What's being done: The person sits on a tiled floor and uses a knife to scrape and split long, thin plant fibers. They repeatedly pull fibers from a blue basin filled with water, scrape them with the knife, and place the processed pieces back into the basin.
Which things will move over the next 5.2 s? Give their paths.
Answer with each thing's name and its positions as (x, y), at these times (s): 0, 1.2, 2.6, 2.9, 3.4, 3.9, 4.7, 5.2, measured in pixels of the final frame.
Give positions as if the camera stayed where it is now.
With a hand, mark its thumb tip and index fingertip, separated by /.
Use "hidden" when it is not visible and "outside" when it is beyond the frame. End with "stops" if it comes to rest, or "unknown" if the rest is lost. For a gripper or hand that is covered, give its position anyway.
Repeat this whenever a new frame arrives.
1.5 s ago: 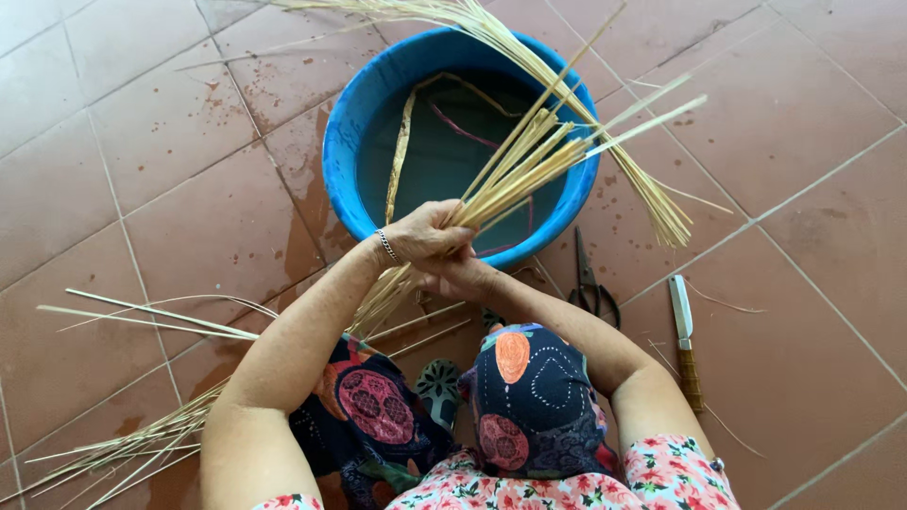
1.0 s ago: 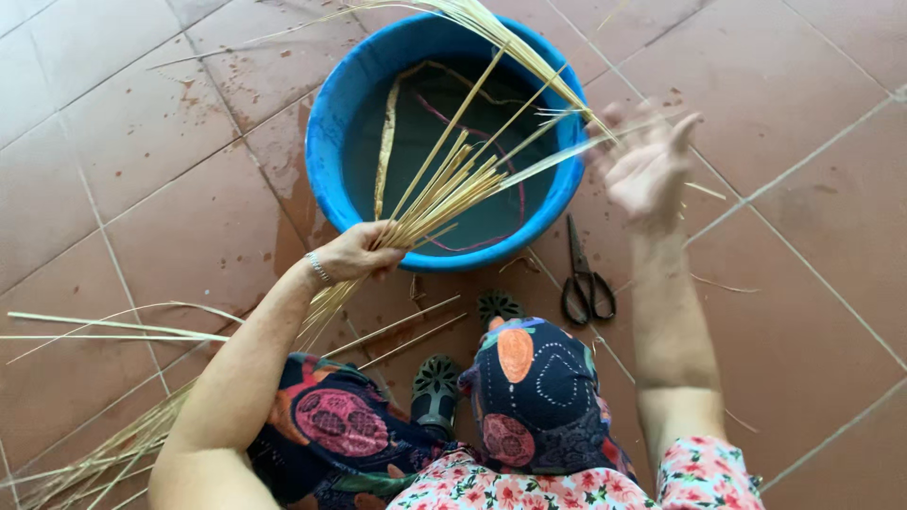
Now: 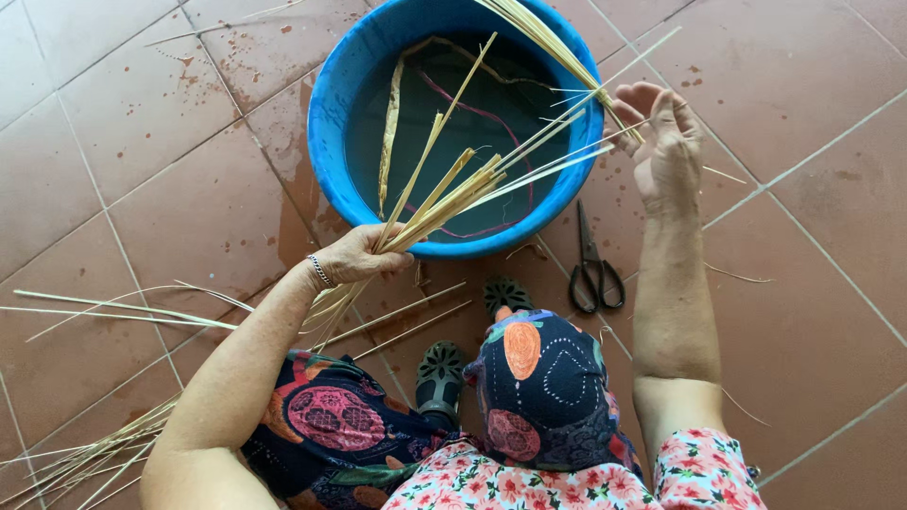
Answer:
loose bundle of pale plant fibers: (371, 258) (385, 249) (391, 265) (387, 261) (385, 240) (387, 243) (358, 187) (318, 213)
left hand: (409, 262)/(417, 246) (421, 242)/(430, 239) (429, 271)/(434, 265) (429, 261)/(432, 258) (428, 228)/(423, 219) (417, 246)/(430, 213) (293, 227)/(289, 211) (344, 208)/(346, 211)
right hand: (669, 94)/(644, 88) (519, 163)/(491, 154) (529, 101)/(486, 77) (572, 100)/(512, 72) (538, 149)/(510, 124) (559, 100)/(538, 138) (811, 96)/(780, 116) (554, 138)/(560, 141)

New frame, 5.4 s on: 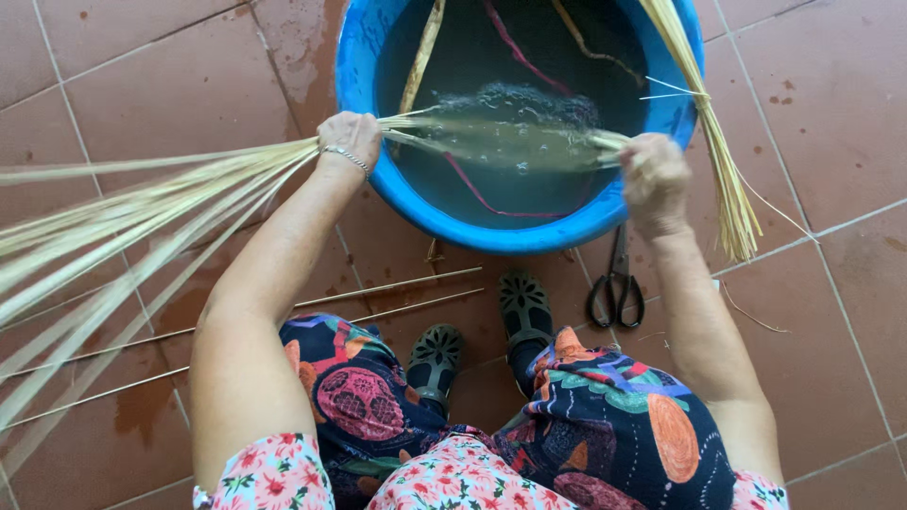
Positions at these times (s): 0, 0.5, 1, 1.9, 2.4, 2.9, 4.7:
loose bundle of pale plant fibers: (340, 142) (362, 123) (412, 17) (424, 73) (392, 83) (410, 87) (431, 185)
left hand: (366, 130)/(364, 130) (292, 175)/(286, 166) (362, 143)/(363, 156) (470, 138)/(474, 139) (440, 156)/(440, 160) (456, 167)/(471, 152) unknown
right hand: (627, 152)/(627, 152) (625, 157)/(626, 156) (586, 184)/(587, 181) (595, 194)/(594, 190) (583, 194)/(577, 192) (541, 194)/(537, 191) (606, 154)/(598, 144)

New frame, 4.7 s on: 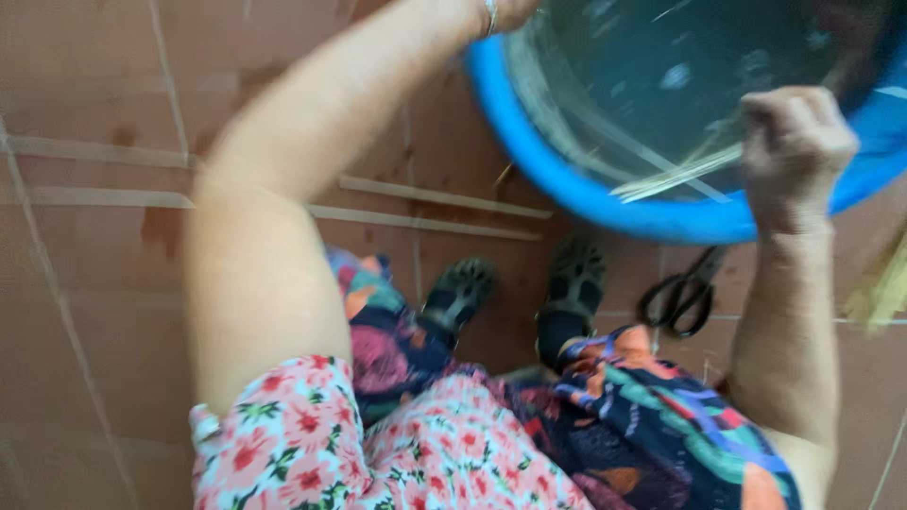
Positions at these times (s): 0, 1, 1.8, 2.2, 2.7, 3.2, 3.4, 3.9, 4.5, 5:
loose bundle of pale plant fibers: (553, 113) (618, 15) stops
long thin fiber strip: (354, 184) (144, 172) (66, 174) outside outside outside outside outside outside outside
long thin fiber strip: (354, 215) (146, 172) (84, 157) outside outside outside outside outside outside outside
right hand: (742, 134)/(740, 119) (704, 184)/(707, 150) (559, 220)/(552, 180) (612, 194)/(601, 177) (654, 185)/(614, 163) (743, 175)/(676, 153) (769, 222)/(750, 201) (686, 333)/(687, 327) (678, 299)/(688, 293) (679, 279)/(696, 274)

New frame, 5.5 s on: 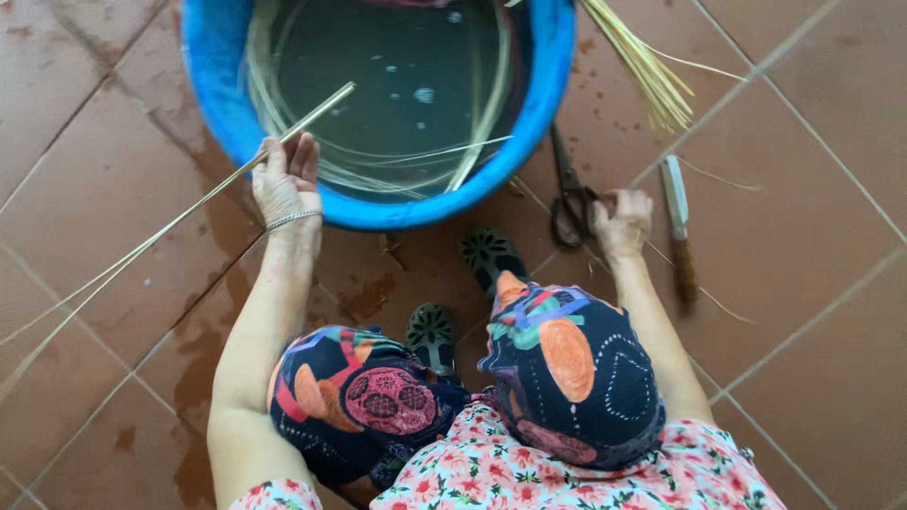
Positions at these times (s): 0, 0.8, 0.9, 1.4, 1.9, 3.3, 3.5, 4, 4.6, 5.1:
wooden-handled knife: (679, 231) (727, 335) (753, 330) (700, 231) (496, 237) (430, 222) (433, 222) (428, 225) stops
long thin fiber strip: (163, 231) (232, 223) (229, 229) (190, 242) (149, 265) (156, 263) stops
long thin fiber strip: (163, 234) (233, 258) (233, 258) (216, 292) (191, 296) stops
left hand: (270, 138)/(281, 137) (413, 167)/(405, 144) (416, 164)/(414, 151) (396, 155)/(401, 147) (391, 180)/(394, 178) (406, 201)/(406, 197) (404, 200)/(406, 198) (404, 200)/(408, 201) stops
right hand: (602, 207)/(614, 198) (715, 331)/(751, 330) (746, 325)/(758, 321) (691, 249)/(714, 213) (474, 198)/(474, 166) (461, 192)/(407, 188) (463, 194)/(409, 189) (458, 202)/(404, 195) stops

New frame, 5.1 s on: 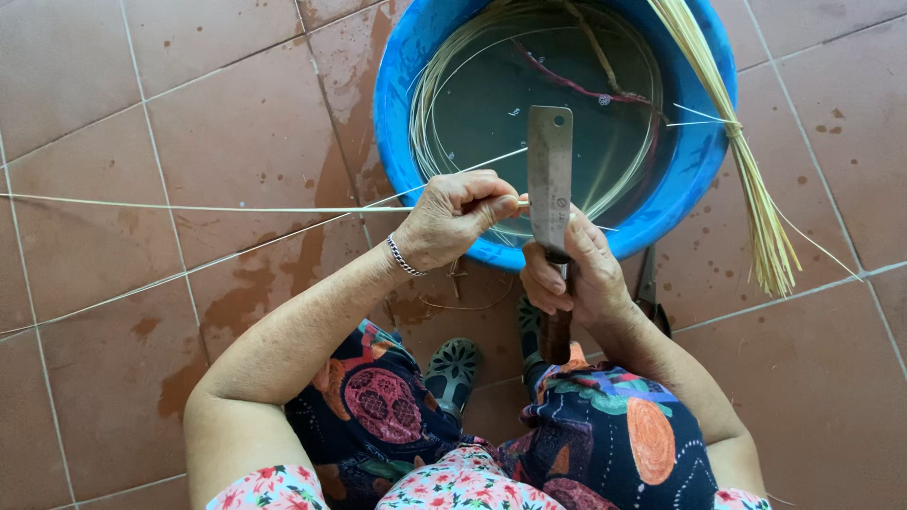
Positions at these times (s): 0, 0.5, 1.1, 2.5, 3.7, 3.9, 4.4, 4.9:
wooden-handled knife: (551, 237) (552, 230) (573, 225) (577, 229) (540, 243) (553, 236) (591, 225) (568, 224)
long thin fiber strip: (269, 210) (269, 213) (285, 192) (346, 224) (429, 228) (450, 216) (490, 201) (509, 195)
left hand: (516, 206)/(521, 206) (519, 200)/(518, 199) (505, 202)/(507, 200) (496, 217)/(493, 216) (510, 218)/(494, 220) (506, 209)/(486, 214) (475, 204)/(463, 212) (521, 201)/(513, 167)
right hand: (579, 218)/(522, 200) (582, 210)/(524, 195) (609, 199)/(537, 184) (614, 213)/(531, 195) (569, 222)/(509, 226) (585, 208)/(525, 208) (625, 197)/(545, 184) (593, 190)/(540, 192)

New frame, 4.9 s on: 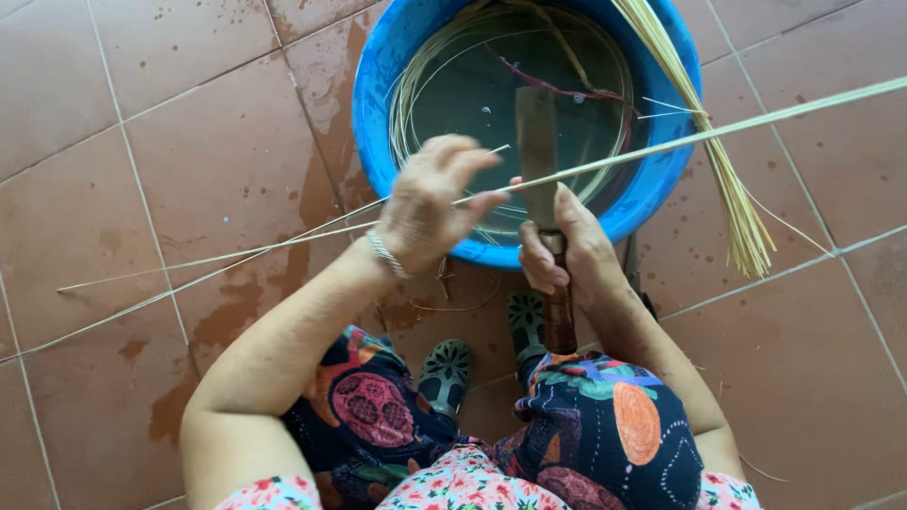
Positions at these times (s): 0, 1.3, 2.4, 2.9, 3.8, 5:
wooden-handled knife: (547, 220) (587, 176) (580, 133) (602, 124) (541, 190) (633, 138)
long thin fiber strip: (489, 194) (450, 154) (454, 132) (532, 99) (550, 139) (519, 133)
long thin fiber strip: (255, 255) (255, 255) (256, 257) (281, 323) (160, 391) (160, 391)
left hand: (501, 200)/(491, 166) (175, 55)/(211, 51) (360, 234)/(354, 211) (391, 272)/(393, 261) (544, 156)/(536, 108) (218, 58)/(251, 55)
right hand: (569, 186)/(519, 190) (615, 133)/(565, 125) (621, 95)/(553, 99) (643, 71)/(570, 78) (553, 147)/(522, 174) (665, 101)/(603, 102)

